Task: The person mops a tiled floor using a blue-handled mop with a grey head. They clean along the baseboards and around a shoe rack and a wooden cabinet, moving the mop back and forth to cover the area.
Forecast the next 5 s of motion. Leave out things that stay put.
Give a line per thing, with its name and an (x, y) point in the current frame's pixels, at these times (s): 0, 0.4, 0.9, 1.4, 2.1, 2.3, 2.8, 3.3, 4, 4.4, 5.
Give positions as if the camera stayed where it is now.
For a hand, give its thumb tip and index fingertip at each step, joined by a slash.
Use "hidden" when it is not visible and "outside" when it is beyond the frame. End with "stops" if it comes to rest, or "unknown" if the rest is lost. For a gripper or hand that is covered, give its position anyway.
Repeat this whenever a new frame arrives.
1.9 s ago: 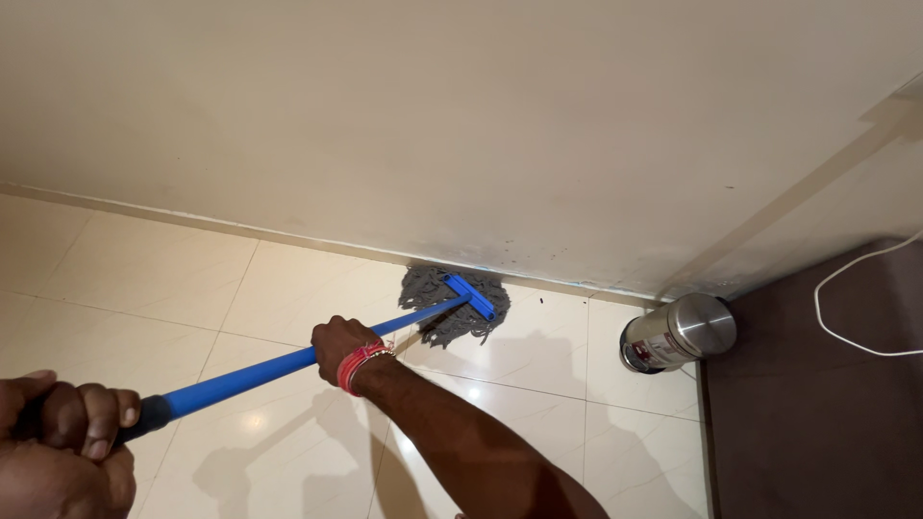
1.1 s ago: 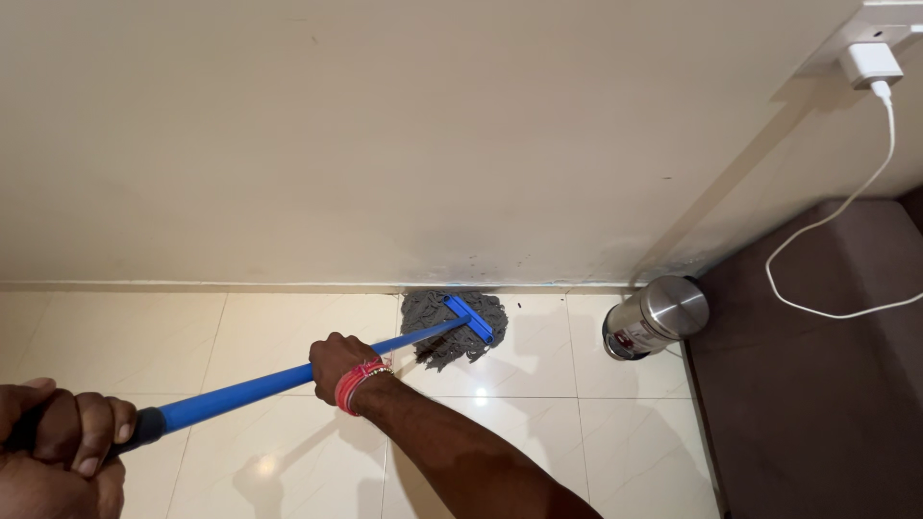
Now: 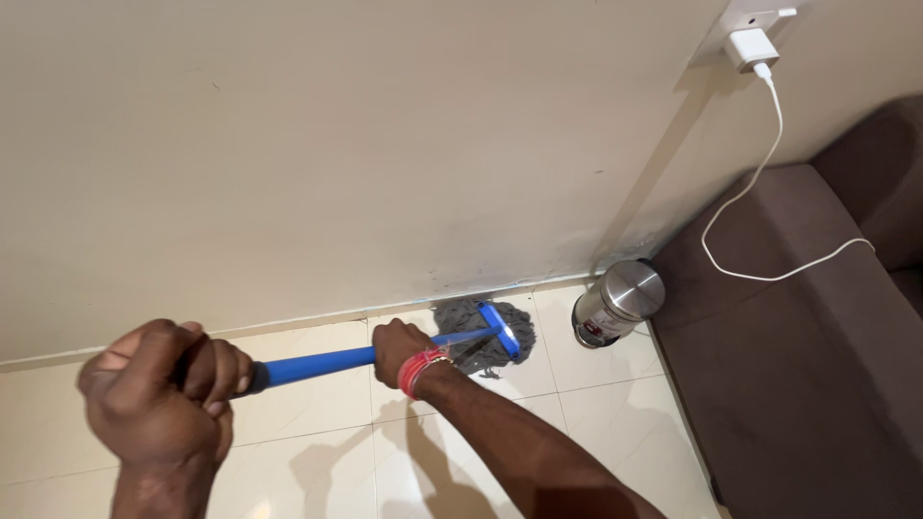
blue-handled mop with grey head: (444, 340) (458, 344) (391, 363) (334, 375) (386, 369) (416, 357) (431, 347) (366, 371) (318, 395) (324, 400) (237, 452)
left hand: (179, 325)/(169, 392) (218, 347)/(208, 408) (60, 419)/(49, 486) outside (11, 426)/(30, 477) (103, 385)/(113, 430) (159, 344)/(147, 408) (25, 486)/outside outside outside outside
right hand: (385, 359)/(386, 353) (405, 361)/(406, 361) (338, 393)/(336, 394) (269, 418)/(271, 419) (330, 392)/(334, 394) (359, 376)/(363, 372) (375, 359)/(377, 357) (319, 401)/(316, 399) (259, 437)/(261, 434) (295, 446)/(293, 445) (252, 504)/(253, 505)

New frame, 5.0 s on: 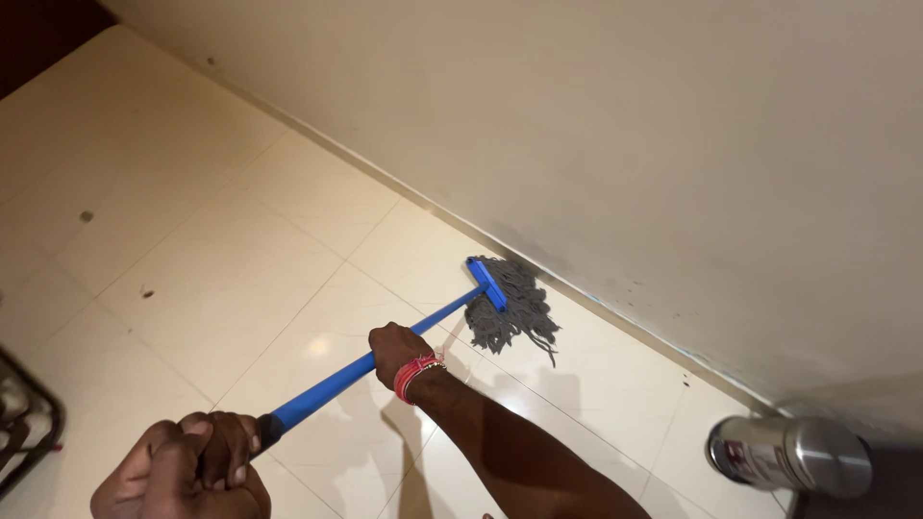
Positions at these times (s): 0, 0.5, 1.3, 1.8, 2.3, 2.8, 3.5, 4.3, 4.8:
blue-handled mop with grey head: (427, 323) (347, 317) (432, 209) (459, 188) (471, 190) (470, 198) (428, 231) (456, 246) (484, 233)
left hand: (191, 430)/(193, 480) (189, 465)/outside (513, 168)/(466, 142) (514, 163)/(502, 168) (524, 166)/(511, 178) (525, 174)/(521, 179) (492, 193)/(484, 206) (520, 237)/(517, 244) (550, 232)/(547, 240)
right hand: (390, 360)/(389, 361) (329, 370)/(327, 366) (501, 46)/(500, 25) (565, 88)/(563, 79) (578, 97)/(577, 83) (588, 104)/(622, 82) (540, 111)/(567, 93) (587, 175)/(602, 167) (629, 172)/(650, 170)

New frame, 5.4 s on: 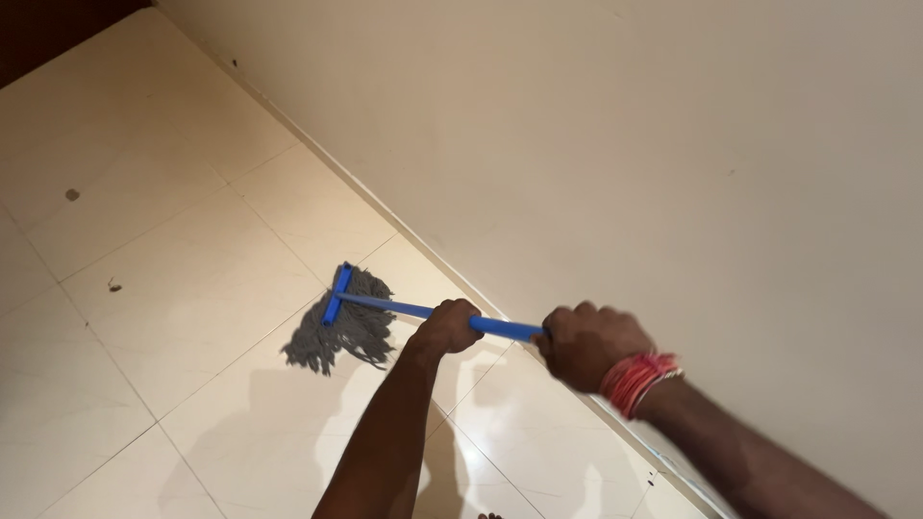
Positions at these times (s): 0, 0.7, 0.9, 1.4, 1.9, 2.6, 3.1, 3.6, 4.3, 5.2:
blue-handled mop with grey head: (415, 310) (325, 289) (312, 287) (336, 289) (329, 270) (312, 239) (301, 199) (312, 188) (347, 202) (322, 146)
left hand: (480, 334)/(478, 333) (376, 338)/(375, 315) (359, 341)/(361, 313) (405, 320)/(394, 326) (396, 306)/(385, 313) (378, 275)/(368, 275) (365, 240)/(356, 238) (378, 221)/(369, 226) (419, 229)/(408, 240) (387, 165)/(379, 161)
right hand: (536, 340)/(565, 345) (392, 375)/(391, 346) (373, 370)/(369, 338) (416, 377)/(417, 354) (402, 357)/(399, 327) (375, 304)/(371, 283) (358, 260)/(351, 227) (383, 227)/(366, 208) (427, 238)/(417, 214) (387, 142)/(387, 132)

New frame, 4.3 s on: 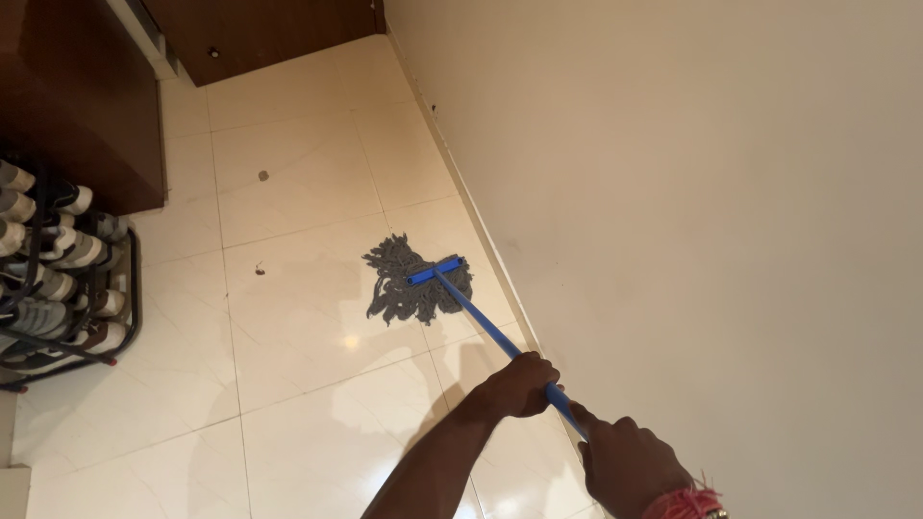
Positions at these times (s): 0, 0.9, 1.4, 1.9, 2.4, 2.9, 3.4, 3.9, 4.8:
blue-handled mop with grey head: (498, 336) (493, 258) (502, 212) (482, 183) (486, 186) (413, 183) (326, 202) (357, 210) (465, 193)
left hand: (561, 392)/(542, 396) (548, 294)/(539, 285) (559, 233)/(553, 223) (547, 205)/(535, 194) (548, 202)/(542, 204) (475, 203)/(469, 204) (394, 226)/(389, 228) (422, 233)/(420, 235) (523, 198)/(518, 200)
right hand: (588, 453)/(582, 404) (581, 309)/(582, 292) (629, 210)/(616, 197) (614, 147)/(643, 151) (618, 134)/(636, 135) (530, 134)/(538, 129) (438, 160)/(425, 156) (480, 167)/(461, 163) (611, 147)/(594, 141)

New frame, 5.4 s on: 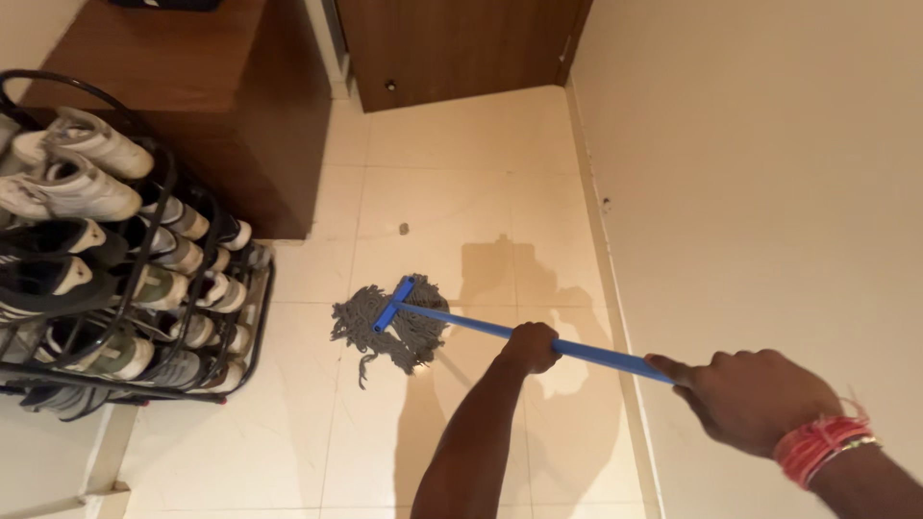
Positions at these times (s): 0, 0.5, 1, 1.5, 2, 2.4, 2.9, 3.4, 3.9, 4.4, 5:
blue-handled mop with grey head: (496, 330) (459, 310) (562, 287) (647, 277) (609, 278) (537, 257) (463, 243) (467, 237) (572, 234) (627, 254) (514, 236)
left hand: (559, 357)/(551, 352) (515, 331)/(512, 329) (618, 302)/(610, 301) (714, 294)/(704, 293) (673, 303)/(664, 300) (596, 284)/(590, 280) (522, 271)/(515, 269) (525, 260)/(520, 258) (632, 248)/(625, 249) (697, 274)/(685, 273) (573, 266)/(567, 264)
right hand: (689, 392)/(658, 358) (641, 362)/(607, 329) (777, 306)/(742, 281) (869, 290)/(838, 269) (813, 296)/(789, 279) (710, 275)/(688, 257) (604, 259)/(585, 242) (626, 242)/(604, 224) (758, 239)/(736, 219) (820, 268)/(796, 250) (671, 247)/(652, 229)

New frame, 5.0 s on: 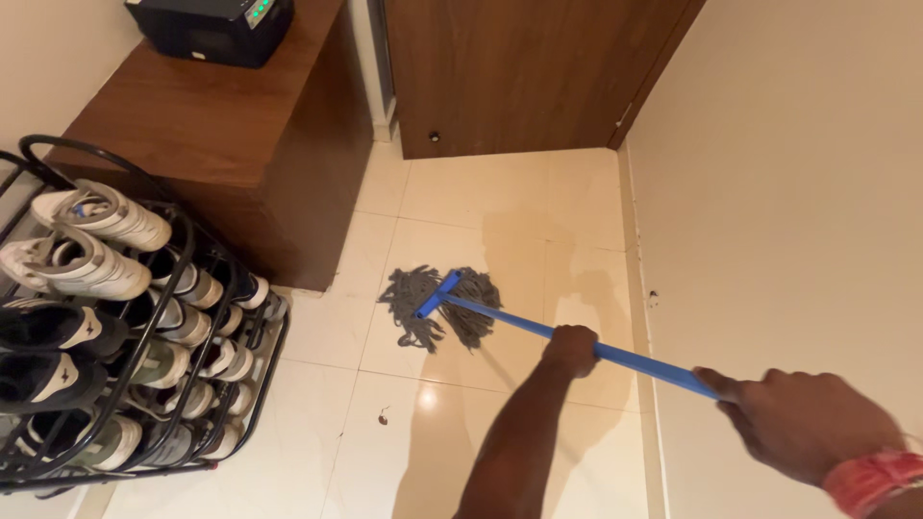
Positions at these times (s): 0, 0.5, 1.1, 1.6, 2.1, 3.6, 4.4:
blue-handled mop with grey head: (538, 329) (465, 309) (507, 287) (614, 287) (705, 283) (560, 248) (511, 250)
left hand: (597, 361)/(591, 355) (522, 340)/(516, 333) (551, 310)/(549, 307) (664, 305)/(659, 302) (767, 300)/(758, 301) (599, 276)/(594, 275) (552, 282)/(548, 280)
right hand: (728, 410)/(704, 373) (620, 380)/(598, 347) (708, 324)/(663, 296) (817, 308)/(788, 285) (884, 317)/(855, 295) (731, 235)/(702, 227) (671, 251)/(644, 237)

